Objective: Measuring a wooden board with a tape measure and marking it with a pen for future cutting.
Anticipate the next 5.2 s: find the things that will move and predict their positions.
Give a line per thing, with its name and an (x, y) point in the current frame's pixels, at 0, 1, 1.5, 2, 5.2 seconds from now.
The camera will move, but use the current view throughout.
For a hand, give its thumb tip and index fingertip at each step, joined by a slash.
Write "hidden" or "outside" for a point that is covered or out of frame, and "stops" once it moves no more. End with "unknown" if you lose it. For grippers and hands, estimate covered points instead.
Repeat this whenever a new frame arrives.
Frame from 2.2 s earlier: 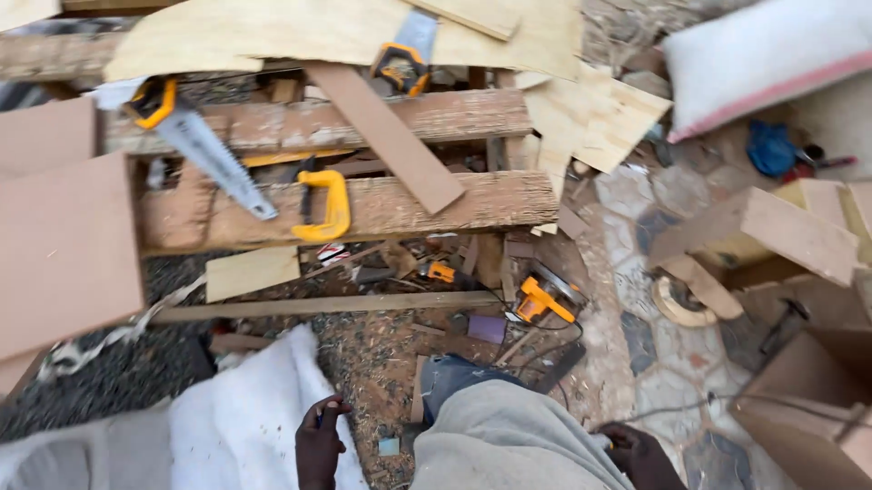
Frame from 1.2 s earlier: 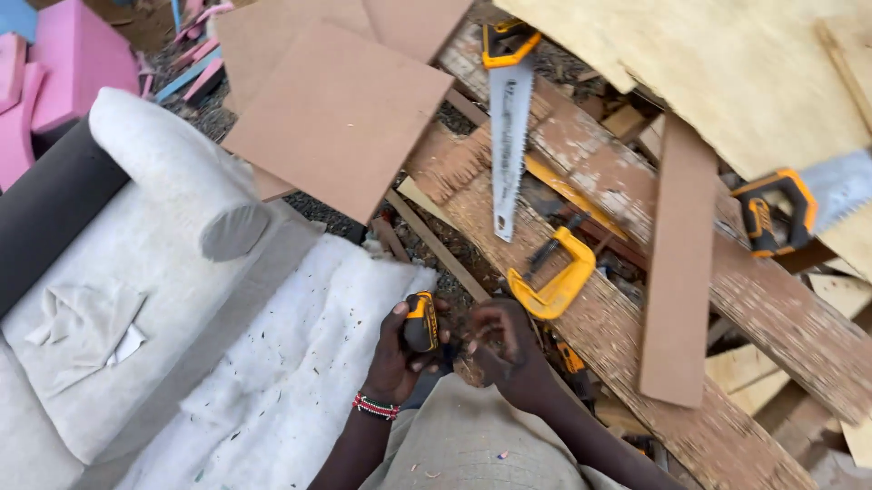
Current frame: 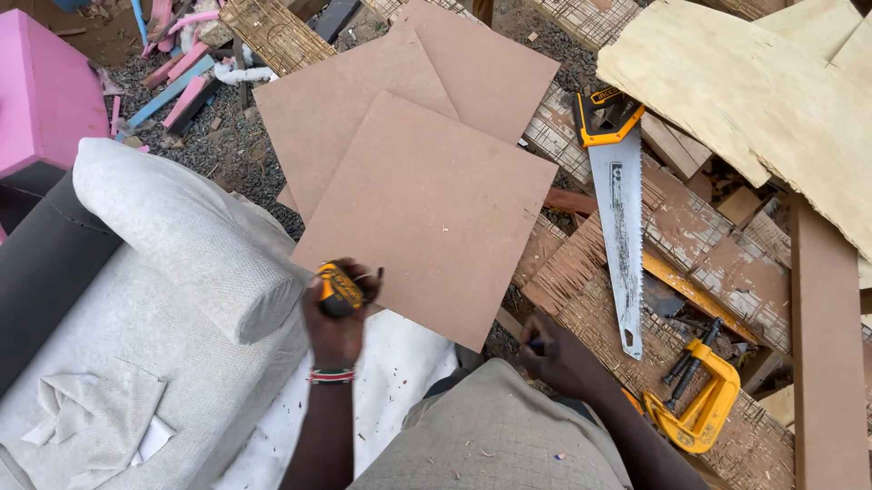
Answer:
yellow and black tape measure: (339, 289) (307, 354) (335, 352) (359, 350) outside
blue pen: (535, 344) hidden hidden hidden outside
square brown MDF board: (426, 218) (420, 212) (531, 230) outside (800, 427)
left hand: (319, 280)/(347, 262) (321, 321)/(324, 301) unknown
right hand: (518, 347)/(522, 344) (479, 277)/(471, 264) (592, 319)/(577, 305) outside outside

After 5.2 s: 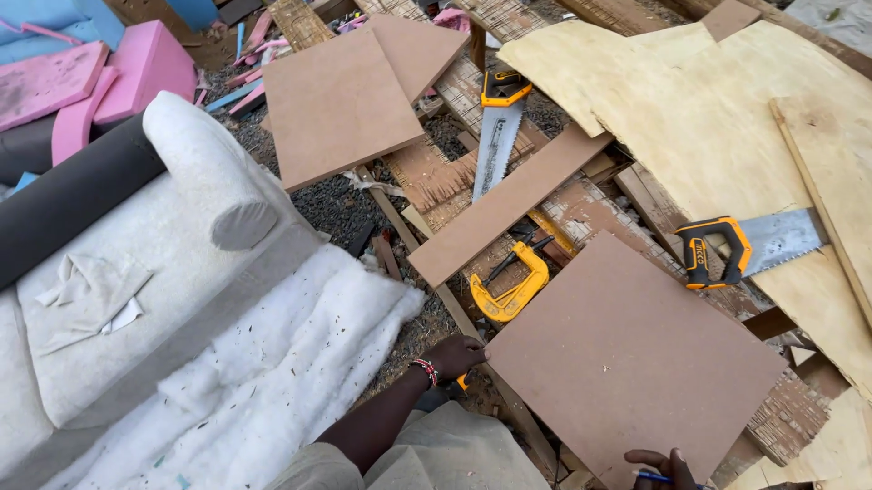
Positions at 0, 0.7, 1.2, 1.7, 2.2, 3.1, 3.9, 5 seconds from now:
yellow and black tape measure: (459, 382) (318, 253) (293, 221) (289, 229) (293, 177) (340, 247) (289, 236) hidden
blue pen: (654, 476) (515, 286) (435, 230) (371, 186) (376, 162) (339, 201) hidden (465, 185)
square brown MDF board: (634, 365) (607, 303) stops
rectangular brown MDF board: (341, 106) (341, 106) (361, 127) (370, 152) (444, 127) (403, 150) (404, 147) (410, 144)
rectangular brown MDF board: (420, 48) (420, 48) (420, 48) (420, 48) (351, 110) (474, 182) (393, 228) (378, 239)
left hand: (491, 352)/(486, 356) (311, 219)/(315, 223) (304, 188)/(305, 193) (315, 199)/(318, 204) (284, 136)/(307, 162) (356, 219)/(353, 222) (310, 214)/(323, 219) (331, 217)/(313, 221)
right hand: (671, 444)/(623, 449) (509, 267)/(486, 275) (357, 156)/(359, 179) (364, 158)/(371, 171) (378, 137)/(376, 152) (335, 181)/(327, 201) (371, 189)/(360, 204) (460, 199)/(474, 183)

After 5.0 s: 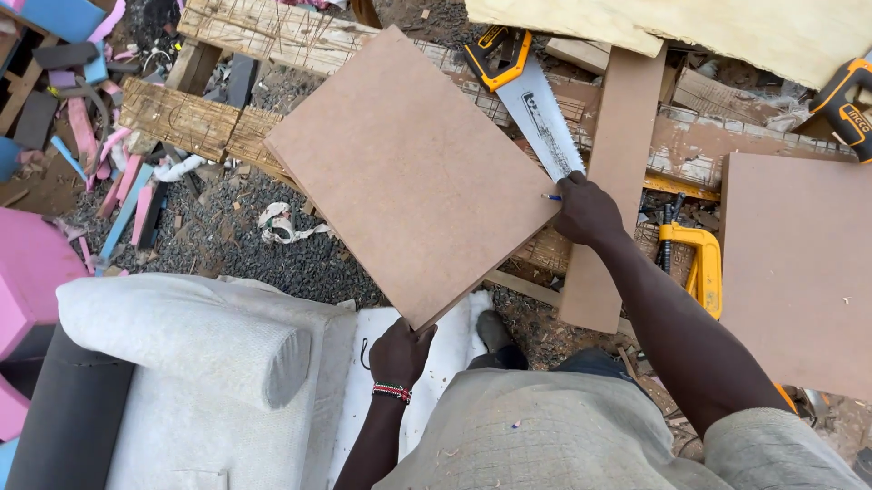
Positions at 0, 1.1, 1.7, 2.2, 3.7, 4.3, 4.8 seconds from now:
yellow and black tape measure: hidden hidden (395, 361) (411, 364) (335, 218) (336, 215) (328, 207)
blue pen: (553, 197) (539, 212) (541, 224) (563, 216) (460, 80) (462, 75) (454, 69)
rectangular brown MDF board: (411, 174) (404, 180) (410, 172) (413, 172) (434, 177) stops
left hand: (433, 327)/(411, 342) (426, 329)/(410, 339) (418, 326)/(396, 333) (416, 327)/(370, 299) (331, 185)/(306, 171) (329, 185)/(304, 172) (327, 182)/(299, 167)
right hand: (566, 219)/(557, 188) (552, 223)/(559, 203) (553, 229)/(560, 209) (560, 226)/(557, 195) (446, 90)/(453, 85) (452, 83)/(457, 80) (442, 80)/(447, 58)

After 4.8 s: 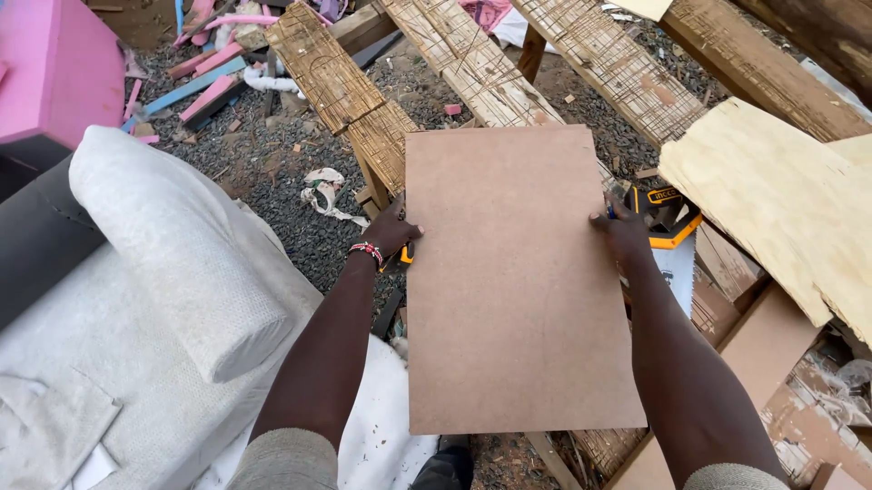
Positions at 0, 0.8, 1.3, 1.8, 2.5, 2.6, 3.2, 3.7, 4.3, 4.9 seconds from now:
yellow and black tape measure: (406, 252) (413, 423) (410, 472) (411, 475) (413, 480) outside outside outside outside outside
blue pen: (609, 210) (638, 363) (648, 419) (639, 460) (659, 482) (662, 486) outside hidden hidden hidden
rectangular brown MDF board: (515, 276) (514, 281) (517, 288) (515, 285) (520, 290) (534, 301) (592, 328) (617, 417) outside outside
rectangular brown MDF board: hidden hidden hidden hidden hidden hidden (460, 330) (512, 353) (569, 378) outside
left hand: (423, 232)/(404, 195) (418, 369)/(408, 354) (416, 420)/(402, 398) (418, 487)/(401, 488) (449, 423)/(439, 423) (478, 457)/(472, 453) outside outside (504, 459)/(500, 455) outside
right hand: (592, 212)/(607, 193) (628, 362)/(632, 347) (639, 418)/(638, 405) (632, 468)/(628, 481) (571, 437)/(567, 455) (607, 444)/(610, 477) (688, 470)/outside outside outside outside

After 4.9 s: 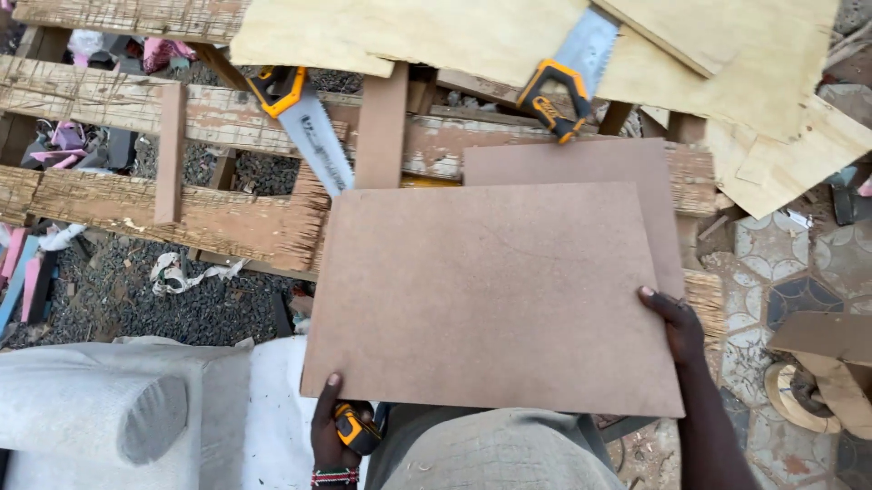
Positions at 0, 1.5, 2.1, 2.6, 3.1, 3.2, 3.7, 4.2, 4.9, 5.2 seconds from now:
yellow and black tape measure: (354, 427) (486, 423) (431, 338) (320, 310) (262, 259) (274, 263) (498, 377) (559, 412) (537, 344) (539, 347)
blue pen: hidden hidden hidden hidden hidden hidden (545, 343) (580, 310) (623, 271) (613, 258)
rectangular brown MDF board: (490, 297) (626, 234) (624, 228) (624, 232) (623, 236) (623, 227) stops
rectangular brown MDF board: (323, 252) (462, 272) (461, 271) (462, 270) (463, 269) (461, 258) stops
yellow C-clamps: (427, 258) (427, 258) (426, 275) (354, 252) (328, 232) stops
left hand: (338, 374)/(341, 366) (509, 379)/(521, 382) (414, 292)/(423, 308) (317, 249)/(315, 279) (273, 201)/(271, 250) (275, 186)/(273, 216) (541, 292)/(529, 296) (599, 383)/(578, 371) (538, 297)/(544, 309) (539, 299)/(545, 311)
right hand: (644, 294)/(636, 296) (762, 197)/(779, 226) (763, 197)/(770, 228) unknown

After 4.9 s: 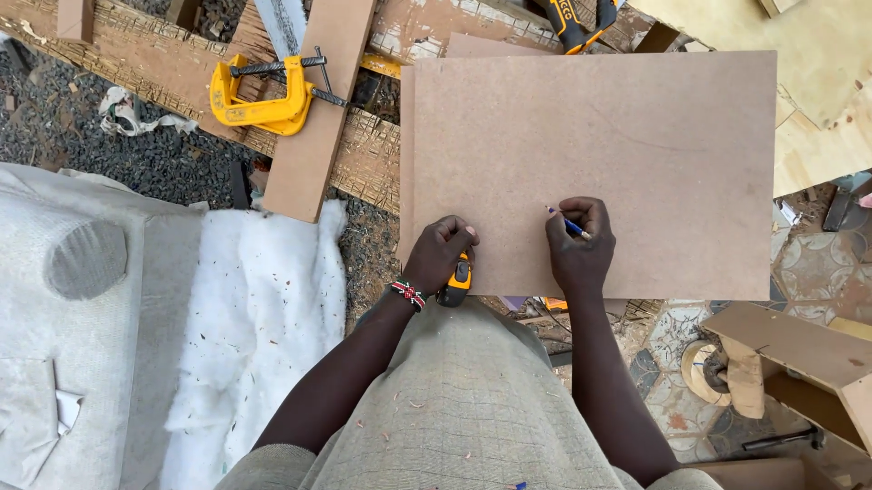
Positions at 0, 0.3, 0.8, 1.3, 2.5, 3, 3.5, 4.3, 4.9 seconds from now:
yellow and black tape measure: (458, 278) (460, 280) (463, 281) (463, 280) (466, 283) (458, 280) (456, 332) (371, 300) (368, 305)
blue pen: (570, 225) (565, 207) (571, 206) (585, 215) (556, 203) (588, 230) (506, 285) (837, 293) (783, 294)
left hand: (474, 230)/(477, 244) (475, 232)/(478, 246) (474, 232)/(479, 247) (474, 233)/(478, 249) (474, 232)/(479, 247) (477, 218)/(483, 245) (489, 275)/(501, 258) (419, 288)/(398, 296) (410, 291)/(401, 298)
right hand: (558, 216)/(563, 208) (551, 202)/(553, 197) (559, 198)/(559, 193) (571, 208)/(572, 204) (544, 196)/(543, 194) (573, 208)/(565, 199) (473, 300)/(478, 286) (782, 286)/(778, 274) (763, 289)/(762, 280)

